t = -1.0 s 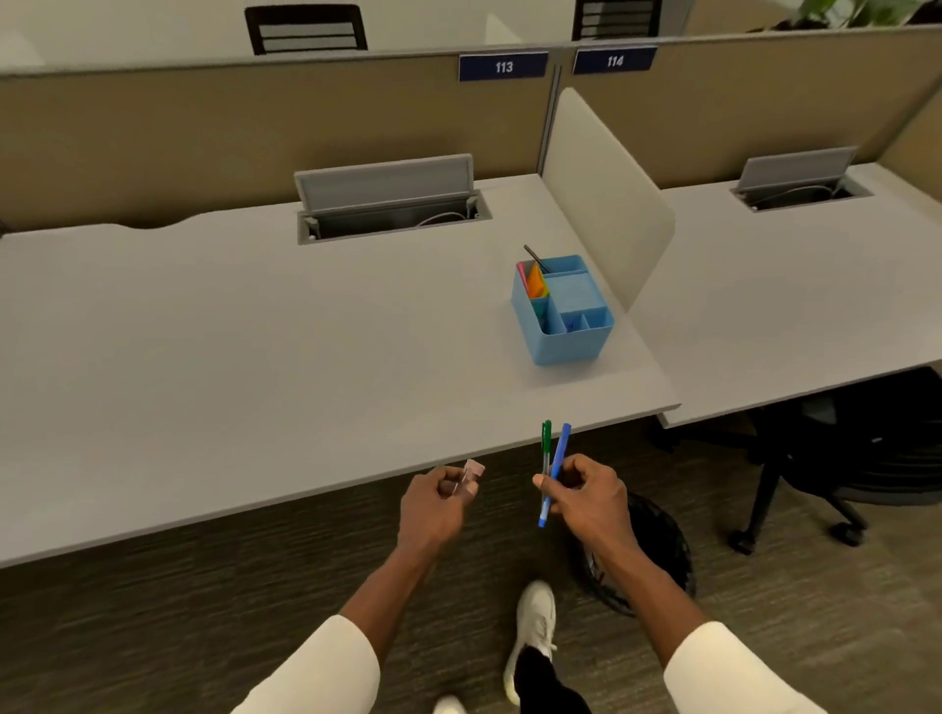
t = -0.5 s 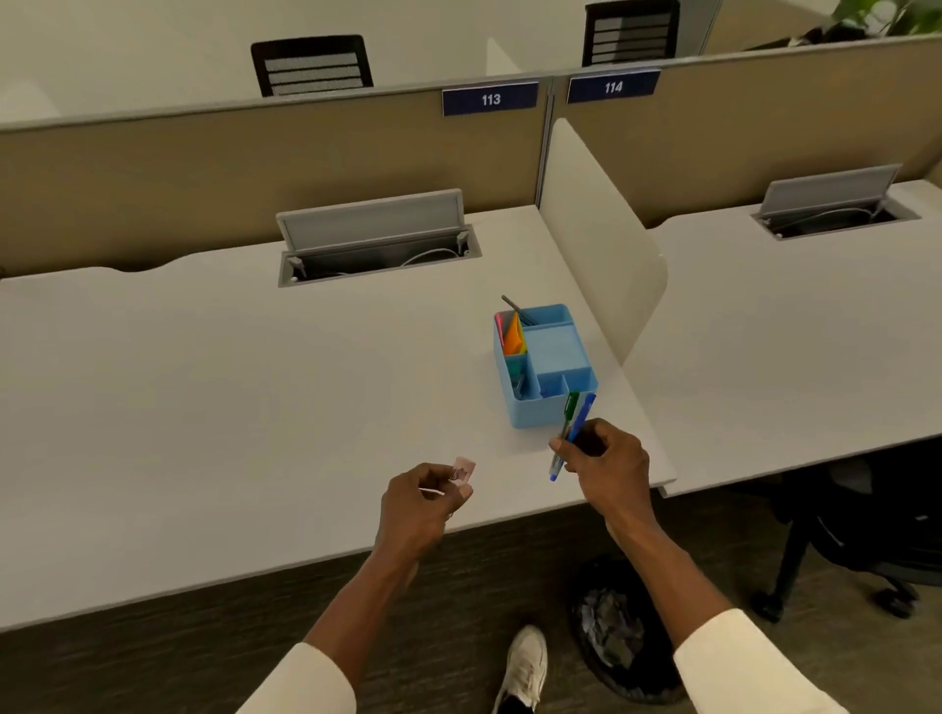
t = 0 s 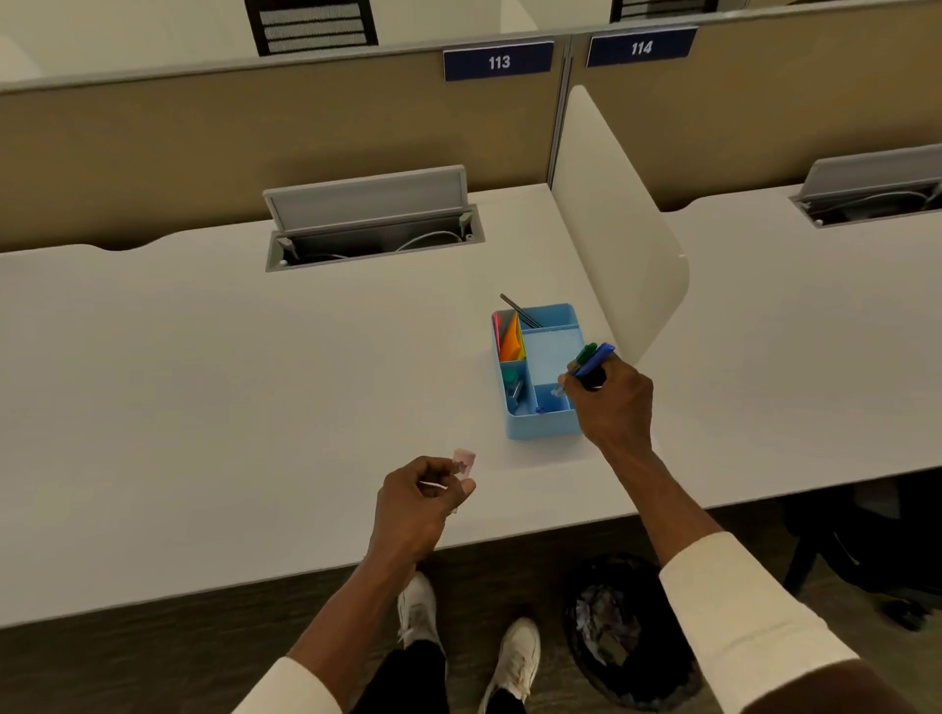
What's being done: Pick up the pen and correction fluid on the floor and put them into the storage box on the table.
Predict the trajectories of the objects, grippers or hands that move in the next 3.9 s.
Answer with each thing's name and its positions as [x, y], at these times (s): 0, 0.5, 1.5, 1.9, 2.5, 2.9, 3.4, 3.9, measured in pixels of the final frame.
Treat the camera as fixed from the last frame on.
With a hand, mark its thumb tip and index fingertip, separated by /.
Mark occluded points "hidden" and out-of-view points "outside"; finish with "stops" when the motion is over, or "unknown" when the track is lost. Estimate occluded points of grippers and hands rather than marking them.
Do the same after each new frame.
blue and green pens: [586, 367] [573, 382] [546, 393] [539, 387] stops
small pink correction fluid: [462, 464] [457, 405] [495, 396] [499, 397] [536, 408] [598, 366] [592, 385] [586, 397]
left hand: [470, 477]/[458, 469] [461, 419]/[452, 406] [494, 413]/[486, 400] [500, 412]/[489, 400] [536, 423]/[527, 411] [502, 399]/[493, 410] [510, 402]/[499, 415] [509, 403]/[501, 417]
right hand: [564, 376]/[584, 370] [554, 395]/[573, 386] [555, 391]/[562, 376] [545, 385]/[553, 378] [529, 415]/[545, 398] [590, 370]/[607, 355] [585, 392]/[600, 373] [578, 402]/[594, 393]

